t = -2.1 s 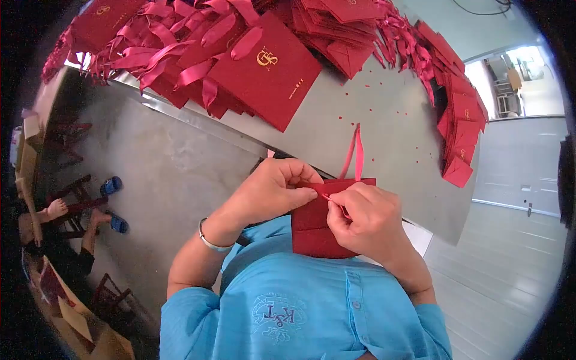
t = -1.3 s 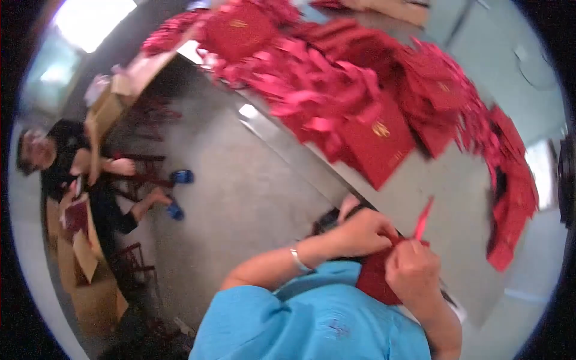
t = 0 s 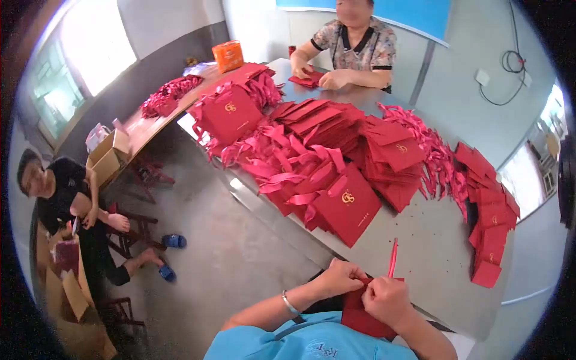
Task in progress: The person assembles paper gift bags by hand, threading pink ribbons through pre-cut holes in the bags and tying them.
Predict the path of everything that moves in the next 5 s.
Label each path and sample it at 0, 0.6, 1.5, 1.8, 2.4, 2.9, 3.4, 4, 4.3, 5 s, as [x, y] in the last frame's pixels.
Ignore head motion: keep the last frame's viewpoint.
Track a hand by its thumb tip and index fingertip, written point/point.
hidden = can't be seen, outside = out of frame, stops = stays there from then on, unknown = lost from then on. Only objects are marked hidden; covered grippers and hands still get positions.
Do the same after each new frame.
red paper gift bag: [363, 315] [364, 307] [383, 313] [386, 315] [391, 314] [388, 314] [387, 313] [385, 315] [387, 317] [389, 317]
pink satin ribbon: [392, 263] [395, 264] [394, 308] [389, 313] [377, 306] [383, 299] [388, 298] [388, 299] [392, 301] [391, 304]
left hand: [361, 285]/[362, 281] [362, 288]/[367, 282] [370, 293]/[374, 284] [369, 299]/[379, 288] [372, 303]/[383, 298] [371, 303]/[381, 291] [374, 296]/[383, 285] [374, 295]/[381, 287] [377, 295]/[383, 290] [377, 298]/[384, 292]
right hand: [370, 289]/[374, 292] [376, 289]/[377, 288] [382, 286]/[374, 279] [378, 290]/[371, 279] [387, 252]/[389, 244] [402, 242]/[406, 235] [413, 291]/[407, 287] [422, 282]/[422, 281] [416, 293]/[415, 289] [407, 293]/[410, 281]

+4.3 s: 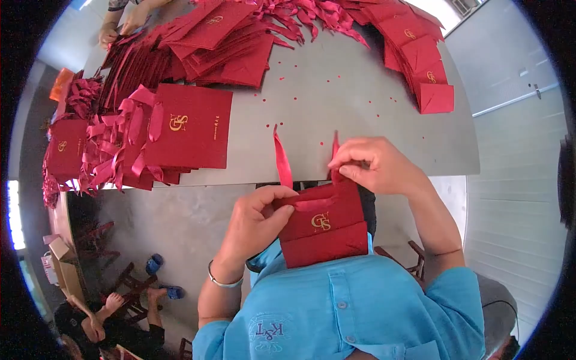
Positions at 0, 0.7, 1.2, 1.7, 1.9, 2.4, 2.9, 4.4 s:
red paper gift bag: [323, 226] [324, 228] [320, 226] [321, 226] [325, 230] [328, 233] [333, 223] [334, 132]
pink satin ribbon: [314, 203] [316, 207] [312, 204] [316, 199] [313, 199] [308, 204] [324, 197] [318, 72]
left hand: [289, 208]/[293, 195] [290, 213]/[295, 199] [286, 212]/[292, 199] [291, 206]/[294, 191] [296, 207]/[293, 193] [299, 212]/[299, 199] [300, 203]/[303, 188] [315, 100]/[312, 89]
right hand: [344, 174]/[337, 169] [329, 182]/[325, 161] [328, 166]/[334, 149] [334, 134]/[336, 124] [310, 202]/[287, 163] [317, 215]/[287, 155] [381, 222]/[370, 209] [357, 114]/[364, 96]

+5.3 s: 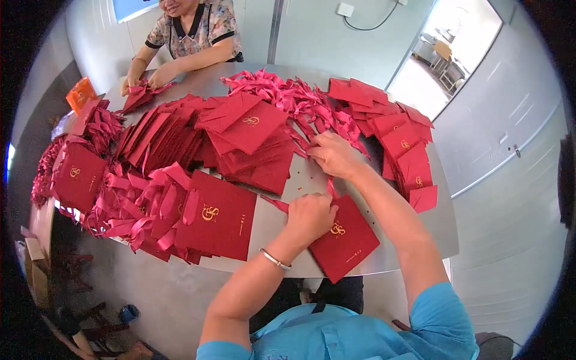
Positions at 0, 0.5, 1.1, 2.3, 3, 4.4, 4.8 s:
red paper gift bag: [342, 236] [341, 238] [347, 257] [323, 313] [314, 313] stops
pink satin ribbon: [330, 187] [333, 184] [355, 211] [330, 264] [316, 264] stops
pink satin ribbon: [306, 149] [360, 110] [408, 210] [382, 253] [373, 253] [379, 254] [379, 254]
left hand: [336, 207]/[326, 204] [337, 207]/[329, 203] [346, 228]/[347, 222] [321, 300]/[328, 290] [312, 299]/[318, 289] [309, 300]/[313, 293] [308, 301]/[311, 290]
right hand: [318, 157]/[314, 153] [397, 104]/[391, 102] [383, 222]/[380, 217] [343, 286]/[339, 281] [329, 283]/[328, 278] [323, 284]/[321, 278] [320, 282]/[319, 276]

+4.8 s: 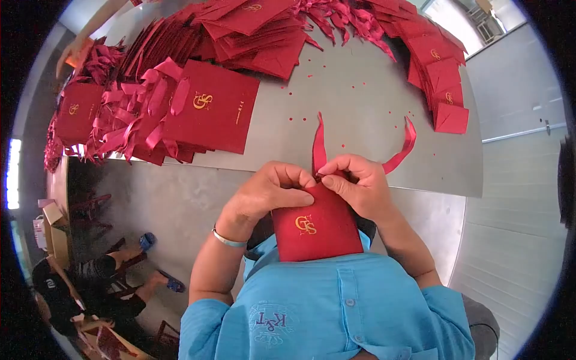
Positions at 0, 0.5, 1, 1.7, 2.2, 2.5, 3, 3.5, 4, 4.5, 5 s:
red paper gift bag: [316, 223] [318, 225] [309, 231] [303, 226] [310, 223] [308, 222] [299, 231] [307, 239] [315, 233] [301, 252] [297, 230]
pink satin ribbon: [319, 151] [318, 151] [313, 153] [302, 151] [304, 150] [305, 148] [301, 149] [242, 190] [240, 186] [291, 147] [295, 159]
pink satin ribbon: [401, 154] [401, 155] [401, 158] [392, 155] [396, 157] [393, 158] [398, 164] [346, 152] [271, 140] [201, 190] [299, 86]
left hand: [307, 205]/[312, 190] [312, 205]/[311, 195] [320, 197]/[315, 198] [303, 200]/[304, 194] [300, 204]/[300, 195] [302, 196]/[300, 191] [307, 195]/[302, 196] [315, 205]/[314, 198] [321, 203]/[322, 187] [290, 203]/[287, 197] [302, 200]/[295, 200]
right hand: [324, 179]/[324, 172] [323, 182]/[323, 174] [332, 179]/[331, 173] [317, 175]/[315, 169] [312, 180]/[313, 174] [313, 178]/[314, 174] [314, 180]/[314, 175] [226, 174]/[195, 178] [264, 150]/[251, 124] [125, 283]/[31, 249] outside

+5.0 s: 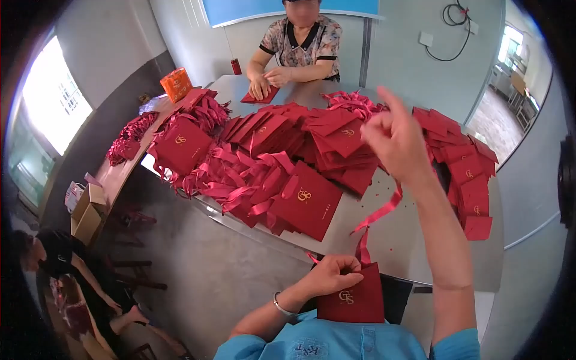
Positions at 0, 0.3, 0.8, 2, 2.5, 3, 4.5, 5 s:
red paper gift bag: [352, 296] [354, 295] [357, 294] [324, 303] [330, 299] [340, 297] [393, 285] [366, 290]
pink satin ribbon: [363, 250] [365, 247] [368, 250] hidden [337, 255] [339, 253] hidden [313, 259]
pink satin ribbon: [382, 211] [383, 219] [384, 241] [234, 268] [330, 240] [346, 258] [433, 241] [418, 251]
left hand: [361, 276]/[356, 276] [362, 276]/[357, 275] [364, 274]/[359, 274] [331, 274]/[330, 270] [337, 277]/[333, 275] [342, 276]/[338, 276] [389, 270]/[386, 265] [374, 266]/[368, 262]
right hand: [367, 129]/[379, 92] [361, 173]/[370, 133] [349, 202]/[348, 165] [225, 276]/[199, 247] [328, 187]/[321, 177] [310, 231]/[301, 219] [427, 238]/[426, 234] [411, 246]/[410, 241]

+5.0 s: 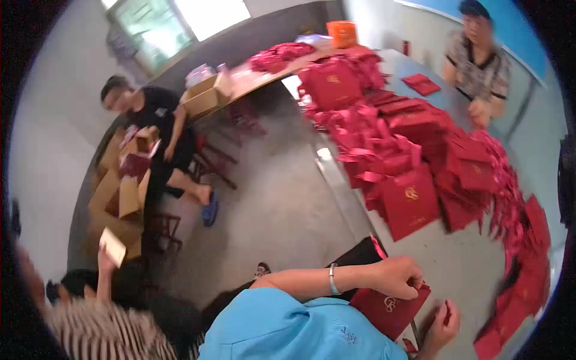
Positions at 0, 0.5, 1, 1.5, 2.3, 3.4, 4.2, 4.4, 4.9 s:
red paper gift bag: [389, 308] [354, 279] [337, 282] [340, 285] [343, 280] stops
pink satin ribbon: [378, 248] [333, 225] [330, 230] hidden hidden hidden hidden hidden hidden
pink satin ribbon: [445, 317] [453, 313] [371, 260] [365, 261] [367, 255] [361, 252] stops
left hand: [412, 295]/[412, 288] [372, 263]/[373, 258] [357, 270]/[356, 267] [346, 269]/[353, 266] [353, 264]/[354, 261] [350, 263]/[349, 261] [347, 261]/[353, 251] stops
right hand: [446, 308]/[448, 303] [449, 306]/[454, 301] [375, 262]/[376, 257] [366, 265]/[370, 261] [369, 259]/[373, 256] [365, 256]/[368, 253] [366, 254]/[368, 250] [366, 254]/[368, 252] [363, 258]/[366, 254]

